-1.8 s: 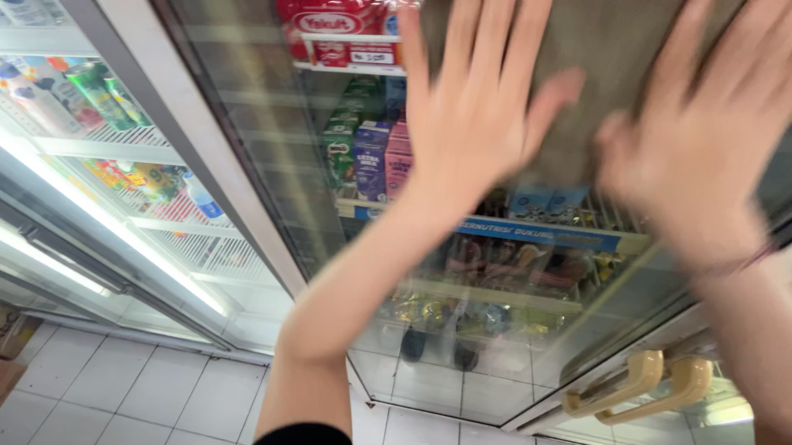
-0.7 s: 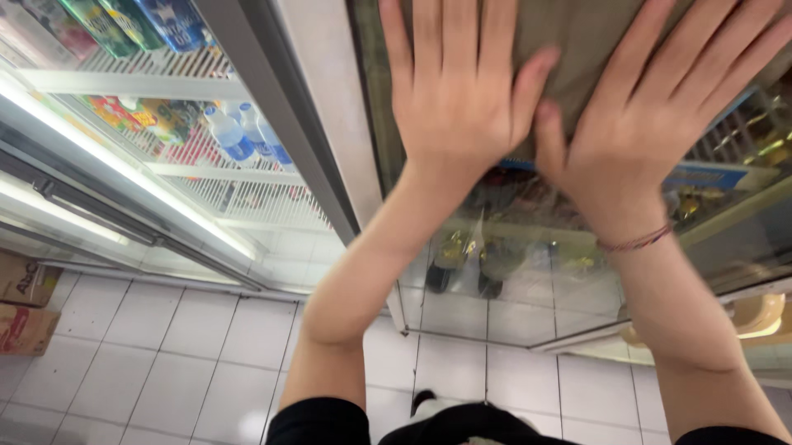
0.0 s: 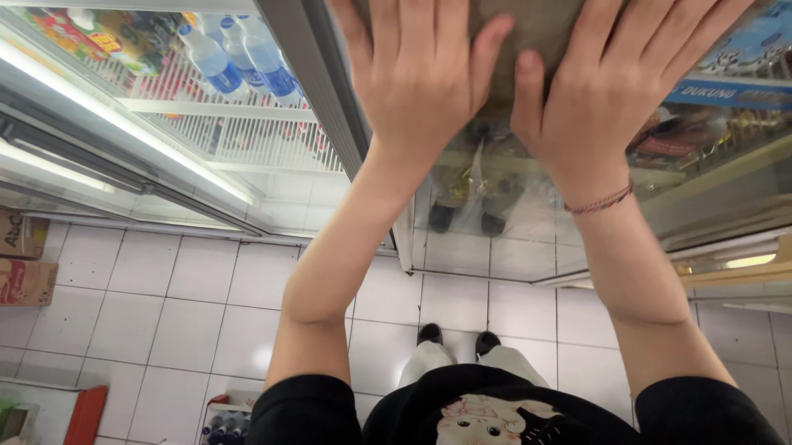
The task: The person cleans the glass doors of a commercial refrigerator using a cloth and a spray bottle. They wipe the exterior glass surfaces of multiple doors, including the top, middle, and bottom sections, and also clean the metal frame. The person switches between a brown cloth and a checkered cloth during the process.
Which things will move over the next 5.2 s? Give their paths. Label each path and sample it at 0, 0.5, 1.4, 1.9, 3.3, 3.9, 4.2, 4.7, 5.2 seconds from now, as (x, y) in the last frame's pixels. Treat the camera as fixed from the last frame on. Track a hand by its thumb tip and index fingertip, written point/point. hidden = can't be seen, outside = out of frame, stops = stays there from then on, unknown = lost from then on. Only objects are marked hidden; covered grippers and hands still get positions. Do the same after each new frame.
brown cloth: (535, 31) (473, 211) (578, 162) (543, 228) (712, 219) outside outside (609, 251) (603, 213)
left hand: (496, 15)/outside (463, 220)/(441, 194) (565, 188)/(545, 143) (545, 243)/(538, 217) (706, 225)/(724, 201) outside outside (615, 264)/(624, 244) (598, 219)/(598, 194)
right hand: (533, 58)/outside (473, 234)/(489, 204) (588, 192)/(638, 150) (548, 258)/(566, 233) (698, 248)/(716, 217) outside outside (610, 283)/(616, 266) (599, 240)/(652, 215)

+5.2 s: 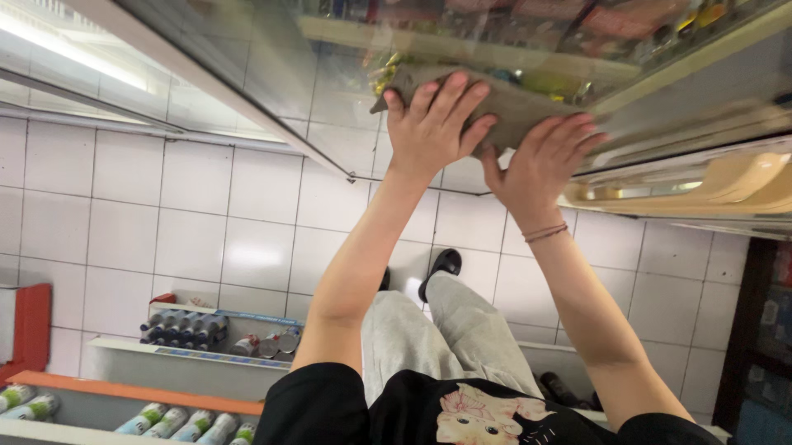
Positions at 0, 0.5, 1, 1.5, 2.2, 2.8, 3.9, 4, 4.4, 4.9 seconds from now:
brown cloth: (495, 109) (415, 131) (324, 87) (354, 131) (366, 155) (466, 171) (526, 158) (531, 162) (532, 185) (483, 172)
left hand: (485, 117)/(480, 79) (408, 136)/(399, 113) (315, 97)/(263, 52) (351, 141)/(321, 121) (384, 155)/(352, 140) (468, 168)/(488, 176) (532, 160)/(554, 152) (531, 162)/(554, 167) (519, 189)/(532, 196) (472, 165)/(481, 177)
right hand: (494, 147)/(559, 115) (415, 162)/(451, 135) (351, 116)/(374, 83) (372, 149)/(385, 129) (431, 183)/(439, 172) (518, 188)/(550, 188) (530, 205)/(554, 187) (530, 211)/(554, 194) (517, 221)/(531, 206) (485, 209)/(498, 194)

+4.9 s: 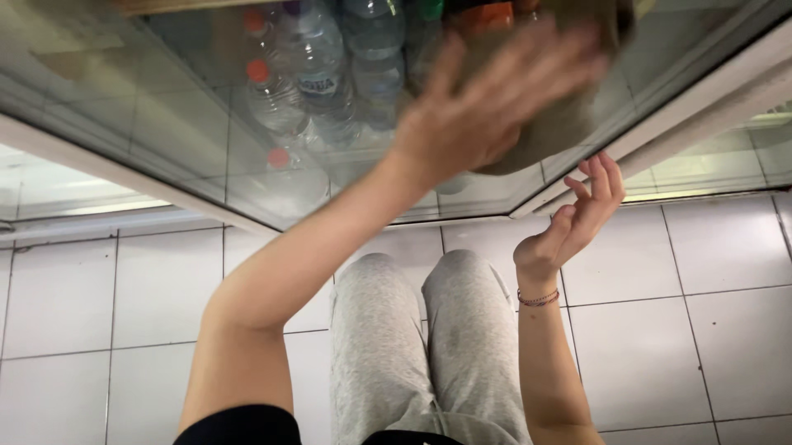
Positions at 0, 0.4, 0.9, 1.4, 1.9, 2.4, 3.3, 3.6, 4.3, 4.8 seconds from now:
brown cloth: (544, 87) (425, 175) (333, 210) (279, 124) (289, 223) (310, 260) (191, 183) (277, 231) (224, 168) (358, 196)
left hand: (501, 95)/(550, 87) (422, 185)/(456, 180) (361, 210)/(353, 195) (346, 124)/(262, 75) (327, 207)/(274, 196) (298, 263)/(267, 273) (239, 168)/(210, 158) (297, 223)/(300, 211) (257, 191)/(252, 179) (364, 212)/(383, 198)
right hand: (574, 206)/(591, 159) (484, 211)/(493, 177) (436, 210)/(437, 179) (395, 221)/(389, 197) (348, 250)/(340, 237) (345, 232)/(350, 224) (341, 206)/(337, 194) (343, 189)/(330, 175) (382, 206)/(369, 197) (433, 223)/(421, 211)

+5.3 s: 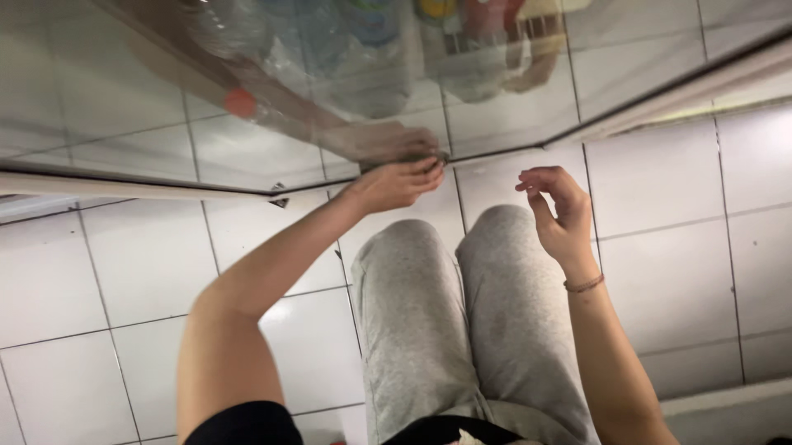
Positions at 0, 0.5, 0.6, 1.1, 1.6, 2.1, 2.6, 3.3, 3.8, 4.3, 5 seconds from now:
brown cloth: (406, 162) (473, 151) (446, 157) (584, 122) (460, 193) outside hidden hidden hidden hidden hidden
left hand: (405, 183)/(419, 173) (488, 170)/(525, 153) (459, 181)/(475, 167) (596, 141)/(641, 129) (454, 227)/(479, 214) unknown
right hand: (533, 191)/(524, 178) (567, 203)/(561, 187) (575, 209)/(569, 194) (578, 230)/(571, 216) (553, 241)/(547, 213) unknown

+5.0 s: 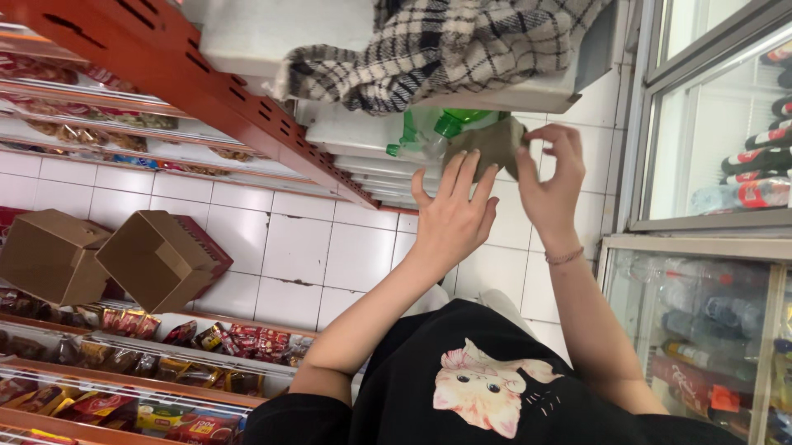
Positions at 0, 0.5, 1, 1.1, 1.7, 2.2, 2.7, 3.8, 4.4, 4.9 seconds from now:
checkered cloth: (458, 52) (499, 27) (580, 152) (621, 195) outside outside outside hidden hidden hidden
left hand: (492, 199)/(492, 166) (408, 102)/(431, 62) (600, 341)/(648, 347) (678, 381)/(730, 400) outside outside outside unknown
right hand: (523, 149)/(529, 138) (517, 167)/(523, 150) (787, 254)/(666, 170) outside/(750, 204) outside outside outside unknown

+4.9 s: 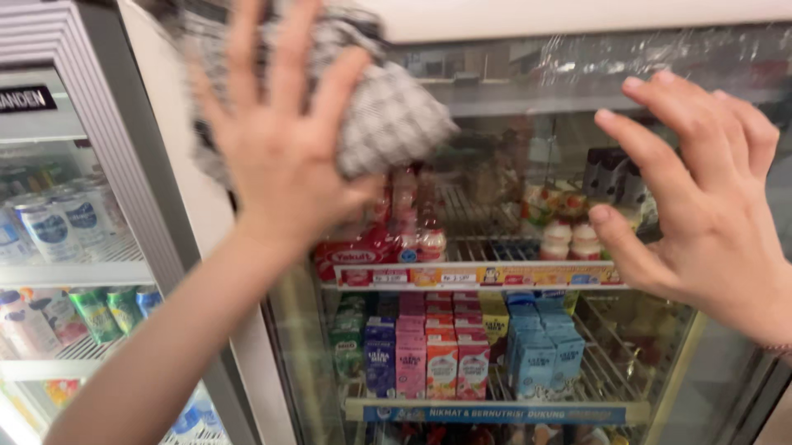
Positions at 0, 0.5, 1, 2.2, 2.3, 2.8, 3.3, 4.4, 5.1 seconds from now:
checkered cloth: (316, 99) (293, 42) (490, 69) (627, 263) (664, 234) (480, 260) (349, 293) outside (442, 435)
left hand: (388, 173)/(372, 72) (375, 117)/outside (542, 135)/outside (620, 323)/(719, 282) (673, 307)/(751, 225) (492, 334)/(551, 270) (368, 325)/(390, 277) outside outside/(474, 441)
right hand: (598, 210)/(608, 119) (674, 193)/(688, 116) (783, 238)/outside outside outside (658, 440)/(715, 370) outside/(525, 383) outside outside

